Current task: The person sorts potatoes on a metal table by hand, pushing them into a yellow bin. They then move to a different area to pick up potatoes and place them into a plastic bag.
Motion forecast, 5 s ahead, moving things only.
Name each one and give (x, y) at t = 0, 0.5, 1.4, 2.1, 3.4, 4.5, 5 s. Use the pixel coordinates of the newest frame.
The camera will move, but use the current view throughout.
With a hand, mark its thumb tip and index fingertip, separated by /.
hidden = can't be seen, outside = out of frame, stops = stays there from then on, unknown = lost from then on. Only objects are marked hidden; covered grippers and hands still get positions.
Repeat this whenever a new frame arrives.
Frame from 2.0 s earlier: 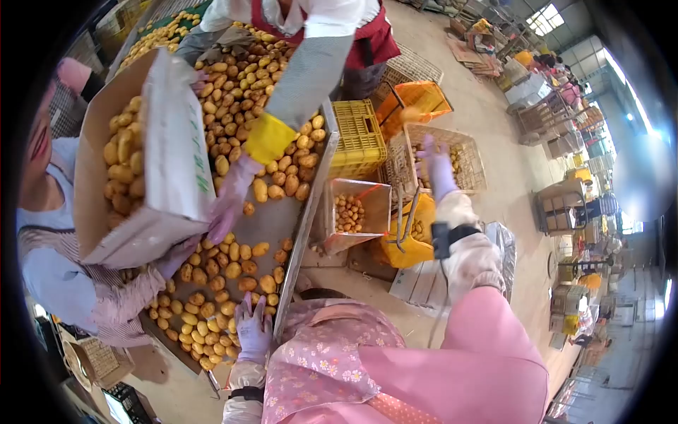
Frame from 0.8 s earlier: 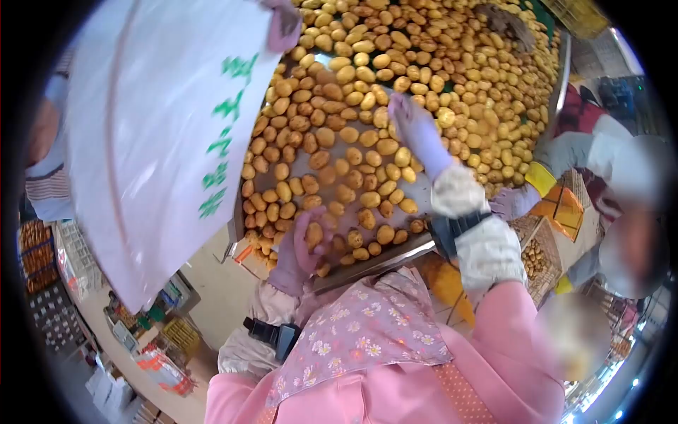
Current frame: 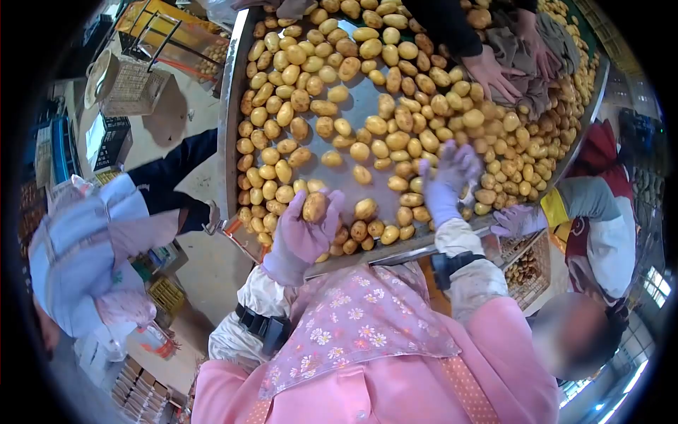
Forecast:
blemished yellow potato: (315, 208) (436, 246) hidden hidden hidden hidden hidden
left hand: (299, 194)/(321, 189) (396, 259)/(399, 236) (318, 263)/(326, 240) (294, 252)/(291, 236) (371, 265)/(380, 247) (320, 254)/(332, 238) (286, 120)/(279, 96)
right hand: (425, 162)/(451, 141) (426, 250)/(439, 233) (349, 216)/(351, 194) (429, 221)/(428, 211) (476, 226)/(485, 210) (407, 204)/(419, 178) (319, 117)/(318, 94)

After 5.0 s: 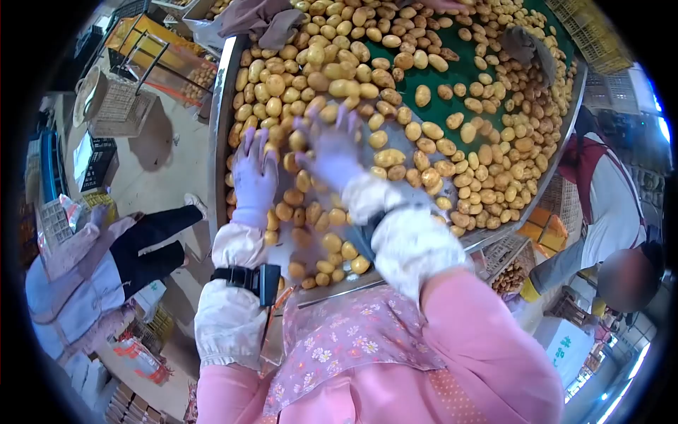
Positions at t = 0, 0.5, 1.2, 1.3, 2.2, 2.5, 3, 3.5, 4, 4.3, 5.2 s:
left hand: (272, 154)/(265, 130) (334, 262)/(347, 240) (367, 288)/(381, 271) (352, 283)/(367, 267) (261, 171)/(262, 154) (288, 147)/(290, 139) (374, 259)/(388, 242) (323, 276)/(326, 265) (285, 241)/(292, 232) (360, 261)/(366, 250) (259, 202)/(258, 181)
right hand: (304, 150)/(302, 127) (363, 159)/(364, 150) (474, 224)/(488, 216) (400, 213)/(410, 195) (416, 161)/(407, 161) (408, 222)/(403, 214) (426, 258)/(423, 252) (390, 232)/(391, 206) (338, 207)/(333, 190) (393, 244)/(399, 230) (386, 92)/(392, 67)

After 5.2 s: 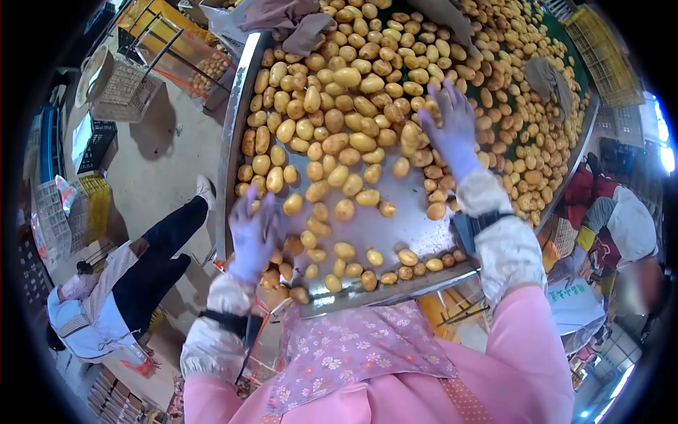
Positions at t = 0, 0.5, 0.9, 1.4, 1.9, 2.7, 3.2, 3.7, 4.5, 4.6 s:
left hand: (274, 218)/(275, 197) (317, 206)/(312, 178) (321, 237)/(327, 220) (280, 236)/(279, 224) (395, 257)/(409, 239) (312, 248)/(315, 227) (356, 239)/(359, 225) (319, 233)/(313, 208) (379, 304)/(394, 280) (379, 305)/(395, 282)
right hand: (415, 118)/(424, 92) (393, 210)/(395, 184) (406, 261)/(411, 241) (319, 246)/(313, 235) (472, 297)/(472, 290) (443, 208)/(450, 195) (406, 273)/(402, 259) (478, 344)/(483, 340) (461, 348)/(463, 347) (454, 349)/(456, 347)

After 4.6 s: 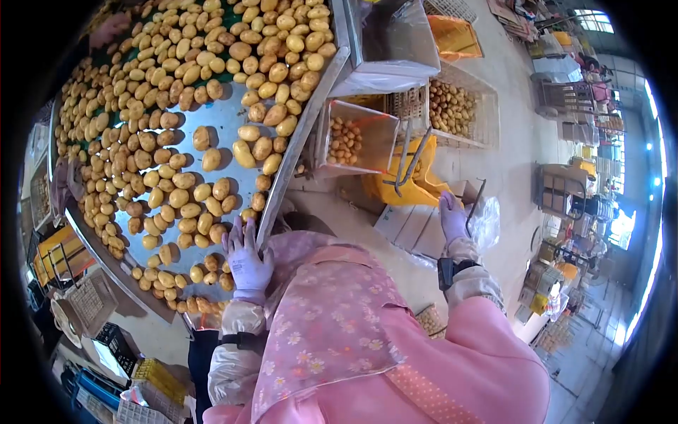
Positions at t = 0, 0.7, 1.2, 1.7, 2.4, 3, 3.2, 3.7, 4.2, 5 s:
yellow woven bag: (406, 178) (406, 178) (394, 172) (408, 181) (409, 182) (416, 182) (413, 183) (419, 176) (421, 180) (428, 177)
left hand: (266, 249)/(249, 219) (267, 260)/(249, 239) (331, 296)/(322, 280) (332, 300)/(324, 293) (324, 323)/(315, 316) (325, 317)/(315, 306) (318, 306)/(310, 299) (329, 318)/(320, 312) (268, 324)/(262, 316) (254, 308)/(254, 303)
right hand: (440, 198)/(443, 194) (455, 235)/(458, 226) (432, 183)/(429, 174) (471, 170)/(470, 170) (469, 179)/(467, 180) (478, 181)/(477, 183) (475, 177)/(473, 180) (468, 170)/(466, 174) (446, 181)/(447, 181) (465, 251)/(475, 244)

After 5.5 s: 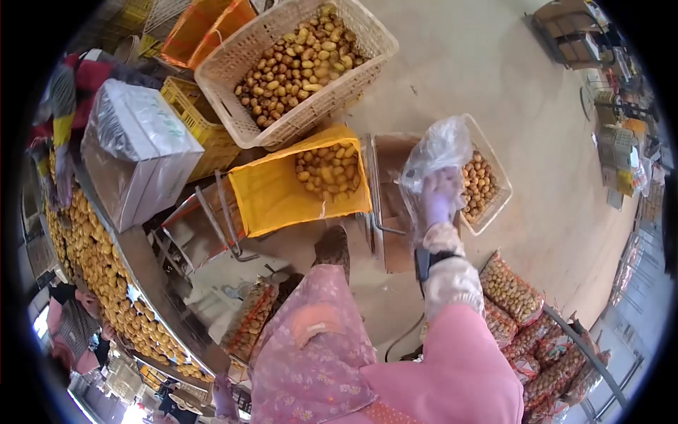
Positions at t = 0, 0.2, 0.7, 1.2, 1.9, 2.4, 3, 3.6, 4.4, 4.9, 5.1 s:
clear plastic box liner: (434, 167) (419, 199) (428, 207) (428, 207) (428, 207) (428, 207) (428, 207) hidden hidden hidden hidden
metal stand with orange-striped mesh bag: hidden hidden hidden hidden (321, 393) (258, 366) (240, 384) (241, 372) (214, 393) stops
left hand: (219, 376)/(224, 372) (225, 370)/(231, 367) (240, 364)/(240, 357) (275, 372)/(277, 367) (340, 367)/(338, 364) (279, 359)/(276, 354) (252, 365)/(252, 360) (256, 353)/(258, 348) (233, 383)/(233, 385) (197, 370)/(189, 368) (186, 370)/(176, 363)
right hand: (432, 180)/(436, 175) (390, 223)/(391, 212) (423, 245)/(433, 227) (420, 232)/(439, 223) (193, 375)/(191, 369) (188, 348)/(189, 336) (341, 321)/(348, 308) (193, 361)/(191, 354) (133, 319)/(129, 321) (167, 332)/(160, 325) (153, 301)/(140, 288)

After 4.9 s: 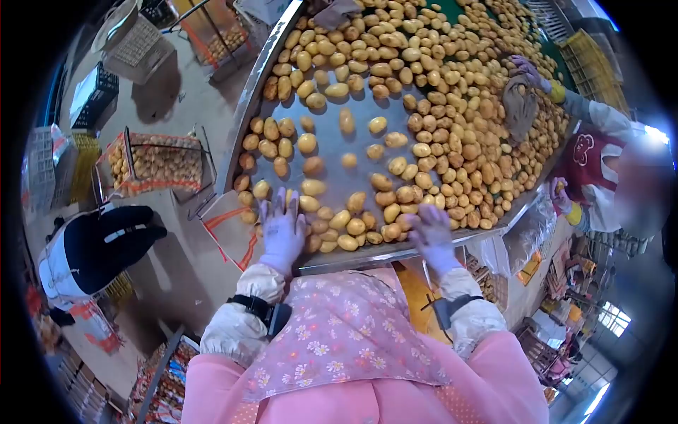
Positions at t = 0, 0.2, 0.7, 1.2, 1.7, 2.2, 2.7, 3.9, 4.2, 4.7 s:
left hand: (303, 219)/(300, 194) (352, 247)/(359, 223) (295, 100)/(301, 78) (344, 131)/(342, 102) (289, 224)/(295, 202) (317, 185)/(326, 161) (287, 198)/(286, 180) (354, 250)/(366, 240) (347, 245)/(367, 240) (349, 248)/(353, 246)
right hand: (410, 234)/(413, 216) (437, 218)/(454, 208) (431, 76)/(443, 57) (394, 100)/(396, 83) (441, 178)/(441, 160) (401, 227)/(394, 206) (361, 177)/(366, 160) (393, 196)/(396, 182) (463, 262)/(470, 254) (366, 242)/(364, 230)

